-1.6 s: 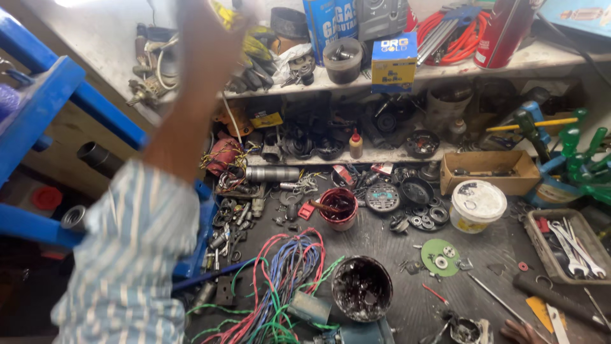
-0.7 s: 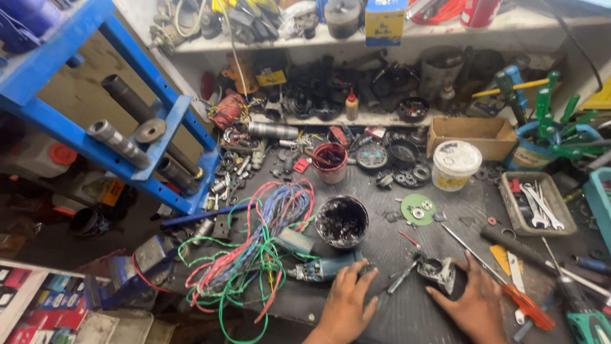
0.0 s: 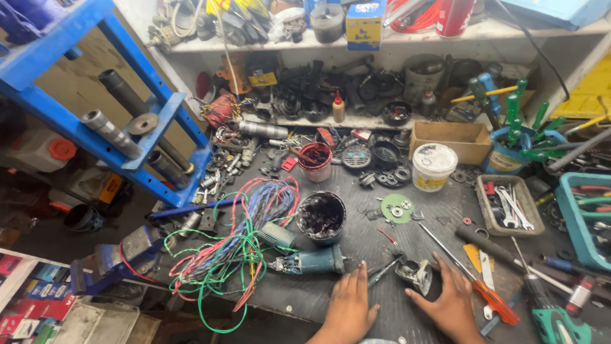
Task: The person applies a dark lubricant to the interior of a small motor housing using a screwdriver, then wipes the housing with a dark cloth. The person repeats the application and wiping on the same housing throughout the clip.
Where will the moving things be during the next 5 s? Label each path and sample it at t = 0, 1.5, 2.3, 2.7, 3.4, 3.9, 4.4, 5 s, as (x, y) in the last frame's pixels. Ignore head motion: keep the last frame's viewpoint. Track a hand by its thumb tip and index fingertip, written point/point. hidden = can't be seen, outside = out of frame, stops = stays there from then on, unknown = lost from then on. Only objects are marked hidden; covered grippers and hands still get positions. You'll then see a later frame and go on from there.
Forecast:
small metal motor housing: (417, 275) (437, 290) (421, 299) (420, 301) (426, 298) (431, 296) (433, 291) (419, 297)
small dark-handled screwdriver: (381, 273) (351, 305) (377, 284) (399, 286) (377, 286) (377, 275) (378, 261) (373, 266)
small dark cloth strip: hidden (396, 269) (396, 269) (399, 272) (404, 278) (412, 283) (398, 267) (402, 277)
left hand: (377, 309)/(360, 264) (355, 307)/(351, 285) (388, 298)/(385, 278) (405, 293)/(401, 277) (388, 291)/(385, 284) (381, 284)/(376, 271) (373, 265)/(377, 255) (384, 271)/(384, 268)
right hand: (409, 293)/(438, 253) (432, 304)/(451, 273) (419, 316)/(430, 278) (418, 318)/(428, 277) (423, 311)/(435, 279) (425, 309)/(444, 277) (427, 306)/(448, 276) (419, 314)/(429, 276)

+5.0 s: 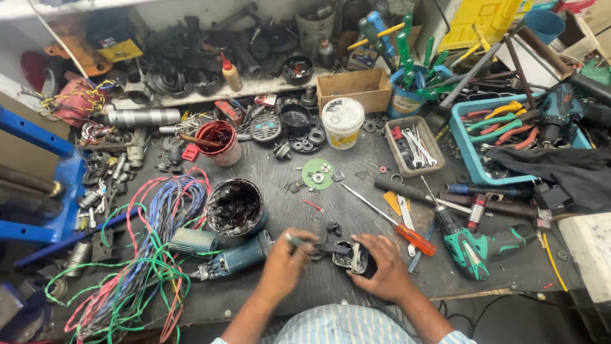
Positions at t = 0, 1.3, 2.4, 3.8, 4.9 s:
small dark-handled screwdriver: (301, 244) (332, 274) (329, 264) stops
small dark cloth strip: (329, 248) (342, 254) (342, 253) stops
left hand: (311, 247)/(312, 242) (340, 278)/(340, 270) (338, 266)/(338, 258) (332, 264)/(330, 255) (333, 264)/(326, 258)

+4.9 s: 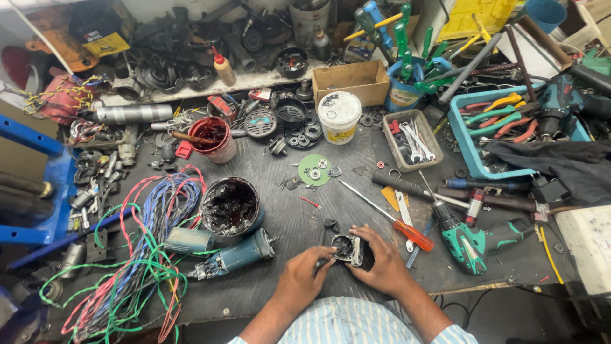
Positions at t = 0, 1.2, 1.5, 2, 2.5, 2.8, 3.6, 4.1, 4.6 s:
left hand: (331, 262)/(325, 256) (318, 265)/(317, 259) (322, 261)/(319, 257) (327, 256)/(325, 253) (333, 269)/(342, 262) (331, 266)/(334, 264) (333, 266)/(337, 263) (330, 259)/(335, 251) (328, 260)/(330, 251)

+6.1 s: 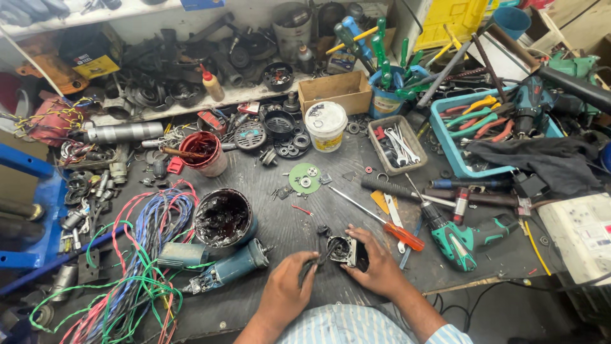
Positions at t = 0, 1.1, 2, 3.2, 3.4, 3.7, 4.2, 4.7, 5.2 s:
small dark-handled screwdriver: (316, 263) (320, 260) (322, 258) (330, 255) (329, 251) hidden hidden hidden hidden
left hand: (314, 268)/(313, 255) (328, 264)/(322, 260) (328, 258)/(321, 250) (329, 265)/(336, 250) (323, 264)/(330, 249) (331, 264)/(334, 253) (333, 265)/(337, 247) (332, 268)/(335, 245) (331, 253)/(333, 242)

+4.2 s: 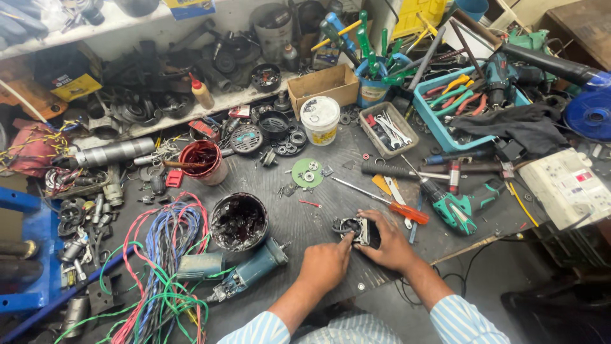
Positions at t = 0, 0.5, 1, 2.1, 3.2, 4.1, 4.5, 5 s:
left hand: (349, 250)/(350, 232) (348, 253)/(348, 231) (346, 239)/(346, 228) (342, 249)/(340, 241) (340, 250)/(340, 242) (343, 247)/(340, 244) (348, 245)/(344, 239) (343, 245)/(341, 239)

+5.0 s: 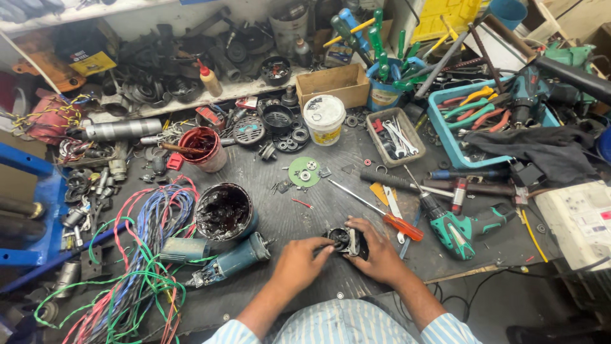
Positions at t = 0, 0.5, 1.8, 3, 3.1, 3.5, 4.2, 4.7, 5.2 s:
small dark-handled screwdriver: (323, 249) (324, 248) hidden (317, 255) (317, 250) (329, 246) (326, 253) (335, 246) (309, 238)
left hand: (330, 251)/(330, 245) (326, 250)/(325, 242) (334, 255)/(332, 253) (321, 257)/(318, 251) (319, 251)/(317, 246) (330, 249)/(329, 240) (332, 252)/(333, 245) (339, 246)/(338, 239) (318, 240)/(322, 238)

